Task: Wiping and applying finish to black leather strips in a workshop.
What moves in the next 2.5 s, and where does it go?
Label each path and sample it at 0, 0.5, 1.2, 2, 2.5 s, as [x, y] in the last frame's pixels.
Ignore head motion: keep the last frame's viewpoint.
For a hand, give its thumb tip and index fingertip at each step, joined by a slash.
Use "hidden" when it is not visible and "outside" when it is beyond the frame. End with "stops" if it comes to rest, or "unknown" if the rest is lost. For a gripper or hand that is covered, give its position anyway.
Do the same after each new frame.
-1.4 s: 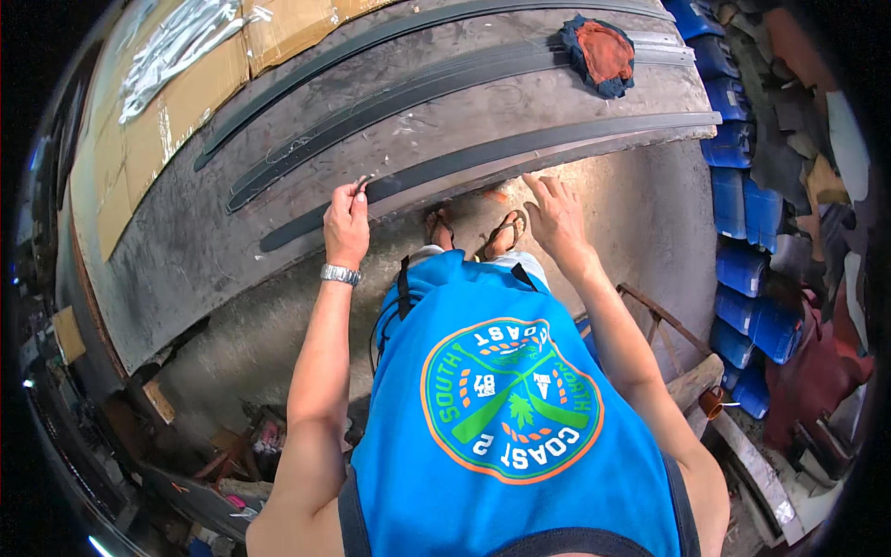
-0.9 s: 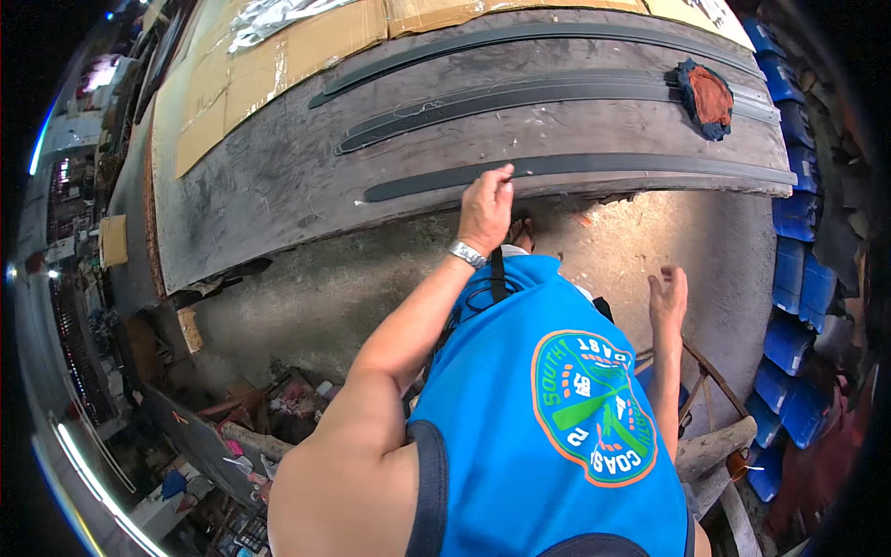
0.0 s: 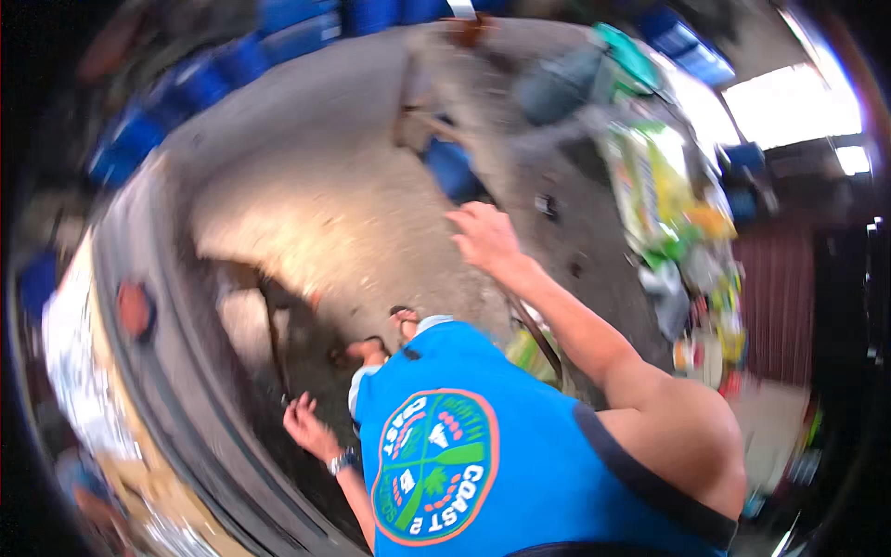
small metal thread snips: hidden [262, 374] [304, 417] [333, 522] [330, 521]
small black tool: [547, 206] [547, 206] [562, 187] hidden hidden
left hand: [298, 408]/[293, 401] [273, 380]/[271, 374] [313, 423]/[313, 418] [336, 521]/[332, 518] [336, 523]/[332, 520]
right hand: [459, 241]/[454, 219] [546, 230]/[554, 209] [561, 189]/[565, 172] [300, 475]/[286, 470] [298, 471]/[285, 463]

